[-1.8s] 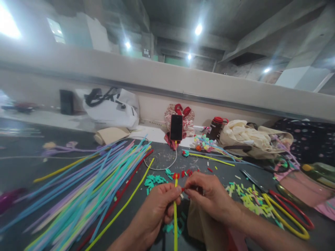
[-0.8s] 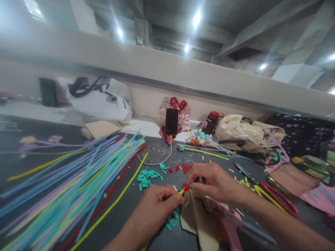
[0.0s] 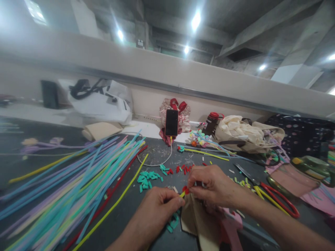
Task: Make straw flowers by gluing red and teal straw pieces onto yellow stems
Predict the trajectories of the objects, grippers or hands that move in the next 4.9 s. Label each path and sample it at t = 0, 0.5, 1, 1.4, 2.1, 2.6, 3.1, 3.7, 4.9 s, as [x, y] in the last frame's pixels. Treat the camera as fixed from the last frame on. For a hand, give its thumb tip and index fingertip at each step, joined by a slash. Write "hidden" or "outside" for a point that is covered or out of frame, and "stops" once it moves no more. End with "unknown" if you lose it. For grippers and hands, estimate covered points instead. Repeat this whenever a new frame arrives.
yellow stem with red flower head: [183, 195] [183, 195] [179, 188] [182, 190] [186, 194] [186, 193] [185, 192] [187, 195] [185, 192]
left hand: [183, 201]/[175, 218] [181, 201]/[176, 218] [181, 193]/[183, 204] [183, 196]/[188, 195] [184, 199]/[187, 208] [183, 198]/[190, 203] [183, 197]/[190, 198] [182, 199]/[185, 204] [176, 199]/[182, 186]
right hand: [194, 189]/[192, 194] [194, 189]/[189, 193] [198, 173]/[191, 173] [196, 205]/[186, 180] [189, 203]/[186, 194] [189, 199]/[185, 193] [190, 207]/[183, 179] [190, 206]/[186, 191] [188, 194]/[186, 193]

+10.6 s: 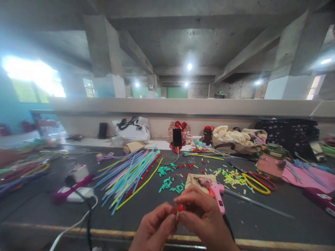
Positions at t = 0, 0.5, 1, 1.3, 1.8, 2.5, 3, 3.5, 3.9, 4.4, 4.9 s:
yellow stem with red flower head: [178, 212] [166, 206] [170, 209] [172, 209] [173, 208] [172, 210] [174, 211] [175, 218] [174, 216] [168, 206] [170, 209]
left hand: [178, 216]/[178, 227] [170, 211]/[164, 217] [174, 213]/[167, 223] [174, 211]/[169, 224] [172, 214]/[169, 225] [173, 213]/[169, 229] [176, 215]/[168, 234] [176, 220]/[171, 239] [178, 219]/[172, 229] [168, 209]/[167, 222] [170, 212]/[167, 234]
right hand: [178, 217]/[174, 205] [184, 200]/[183, 204] [170, 216]/[168, 200] [170, 214]/[169, 203] [173, 214]/[171, 207] [172, 215]/[170, 201] [175, 216]/[172, 208] [176, 216]/[173, 214] [176, 215]/[173, 209] [185, 191]/[180, 194] [171, 213]/[168, 199]

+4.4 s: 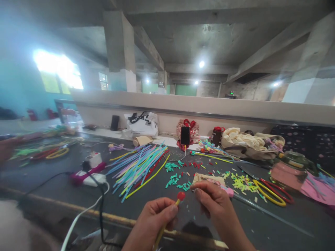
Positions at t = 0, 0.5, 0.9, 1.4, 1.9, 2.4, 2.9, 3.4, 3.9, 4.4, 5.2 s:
yellow stem with red flower head: [178, 202] [180, 206] [183, 211] [177, 210] [179, 217] [176, 208] [177, 201] [183, 200] [184, 201] [180, 202] [184, 203]
left hand: [179, 205]/[177, 218] [181, 209]/[177, 229] [182, 215]/[179, 236] [176, 211]/[177, 233] [178, 217]/[178, 245] [177, 214]/[178, 219] [179, 205]/[178, 208] [184, 207]/[182, 212] [183, 209]/[182, 215] [182, 207]/[182, 213] [185, 209]/[180, 221]
right hand: [195, 190]/[190, 192] [182, 210]/[179, 195] [183, 213]/[183, 207] [185, 219]/[180, 197] [182, 220]/[178, 210] [188, 212]/[185, 192] [185, 210]/[183, 187] [182, 204]/[179, 191] [184, 203]/[180, 197] [191, 196]/[181, 189] [183, 205]/[181, 199]

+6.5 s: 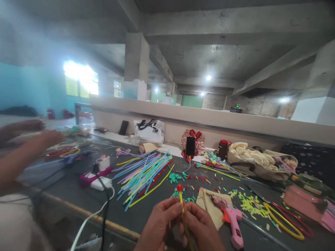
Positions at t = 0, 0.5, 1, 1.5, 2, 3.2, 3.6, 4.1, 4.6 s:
yellow stem with red flower head: [181, 199] [182, 205] [187, 217] [187, 218] [188, 212] [190, 207] [193, 214] [191, 217] [195, 221]
left hand: [184, 204]/[185, 208] [184, 210]/[186, 206] [182, 213]/[186, 204] [187, 211]/[187, 203] [191, 217]/[194, 218] [192, 212]/[193, 214] [193, 219]/[182, 217] [196, 224]/[188, 230] [197, 244]/[193, 243]
right hand: [184, 211]/[182, 221] [186, 215]/[182, 228] [193, 228]/[187, 240] [192, 227]/[186, 240] [193, 221]/[190, 236] [195, 211]/[191, 208] [193, 215]/[189, 219] [193, 211]/[191, 219] [196, 209]/[195, 215]

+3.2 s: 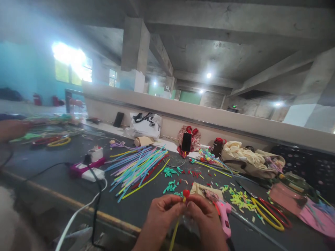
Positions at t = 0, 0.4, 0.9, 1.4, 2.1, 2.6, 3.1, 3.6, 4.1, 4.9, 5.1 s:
yellow stem with red flower head: [184, 201] [186, 207] [184, 210] [187, 214] [170, 190] [173, 167] [178, 166] [179, 165] [181, 167] [169, 162] [172, 163]
left hand: [186, 205]/[186, 207] [186, 212]/[175, 210] [189, 217]/[180, 222] [189, 235]/[185, 234] [177, 183]/[174, 189] [178, 162]/[176, 166] [181, 163]/[179, 167] [181, 166]/[178, 170] [181, 168]/[179, 171] [173, 159]/[170, 162] [175, 161]/[173, 164]
right hand: [189, 205]/[185, 202] [187, 208]/[182, 212] [186, 205]/[184, 212] [189, 203]/[187, 208] [192, 205]/[190, 210] [198, 192]/[206, 206] [188, 158]/[191, 167] [179, 165]/[179, 167] [181, 170]/[179, 163] [194, 172]/[196, 177] [192, 182]/[192, 182]

